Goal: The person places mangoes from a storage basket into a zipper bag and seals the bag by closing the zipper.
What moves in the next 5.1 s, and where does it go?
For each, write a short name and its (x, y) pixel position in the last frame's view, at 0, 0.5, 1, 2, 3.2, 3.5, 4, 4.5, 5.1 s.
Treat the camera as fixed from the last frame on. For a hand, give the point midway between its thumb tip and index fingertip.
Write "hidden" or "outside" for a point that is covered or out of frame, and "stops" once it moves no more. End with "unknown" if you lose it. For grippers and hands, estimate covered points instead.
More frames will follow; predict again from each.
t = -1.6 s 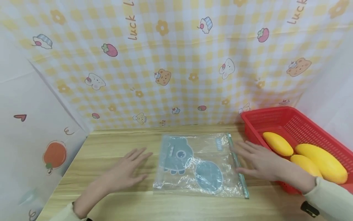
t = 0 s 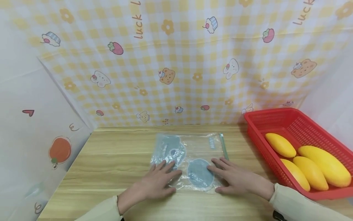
clear zipper bag with blue print: (190, 163) (186, 162) (184, 161) (180, 162) stops
left hand: (176, 182) (174, 180) (193, 178) (210, 169) (217, 166) (214, 165) (212, 164) (211, 163) (211, 168)
right hand: (210, 179) (208, 175) (208, 170) (214, 146) (215, 146) (214, 147) (214, 147) (214, 149) (211, 158)

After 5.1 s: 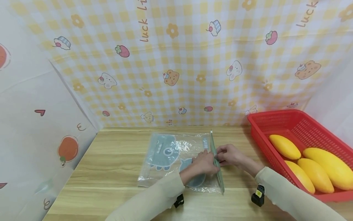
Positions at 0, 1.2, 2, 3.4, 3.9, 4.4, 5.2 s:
clear zipper bag with blue print: (183, 161) (179, 155) (181, 152) (177, 157) (176, 158) stops
left hand: (214, 168) (191, 149) (182, 133) (180, 142) (180, 144) (179, 141) (179, 145)
right hand: (214, 158) (213, 161) (213, 166) (211, 162) (210, 164) (213, 155) (225, 152)

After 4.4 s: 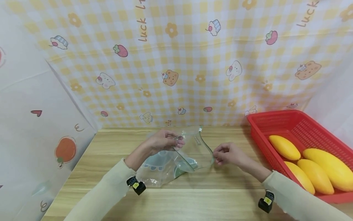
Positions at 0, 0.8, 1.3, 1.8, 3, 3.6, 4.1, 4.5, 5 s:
right hand: (213, 156) (224, 153) (232, 155) (243, 152) (265, 145) (275, 142) (281, 140) (281, 142) (283, 148)

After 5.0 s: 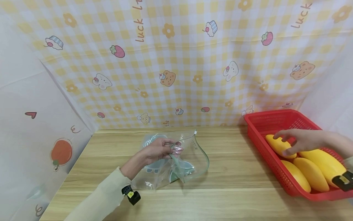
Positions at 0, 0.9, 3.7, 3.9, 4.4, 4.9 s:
yellow mango: (296, 176) (296, 176) (293, 170) (293, 166) (295, 158) (293, 151)
right hand: (279, 147) (280, 156) (282, 164) (283, 162) (284, 155) (283, 148)

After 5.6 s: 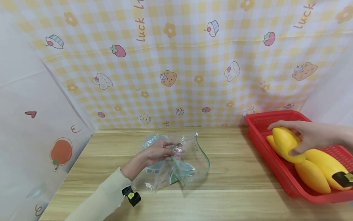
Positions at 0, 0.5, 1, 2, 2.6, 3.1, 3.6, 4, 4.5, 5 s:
yellow mango: (288, 145) (279, 141) (272, 137) (252, 142) (241, 146) (226, 146) (216, 149) (210, 153) (204, 153) (195, 158)
left hand: (177, 151) (178, 151) (178, 151) (178, 151) (179, 150) (179, 150) (180, 150) (181, 150) (182, 148) (180, 143)
right hand: (279, 142) (271, 138) (263, 134) (245, 140) (233, 143) (220, 143) (210, 145) (204, 149) (199, 148) (205, 144)

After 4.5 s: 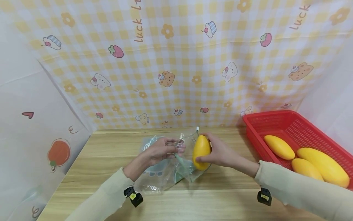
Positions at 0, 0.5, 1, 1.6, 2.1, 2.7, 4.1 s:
yellow mango: (202, 153) (193, 158) stops
left hand: (180, 148) (178, 143) (178, 140) (178, 142) stops
right hand: (197, 148) (203, 144) (209, 146) (221, 144) (227, 145) (233, 146) (270, 145)

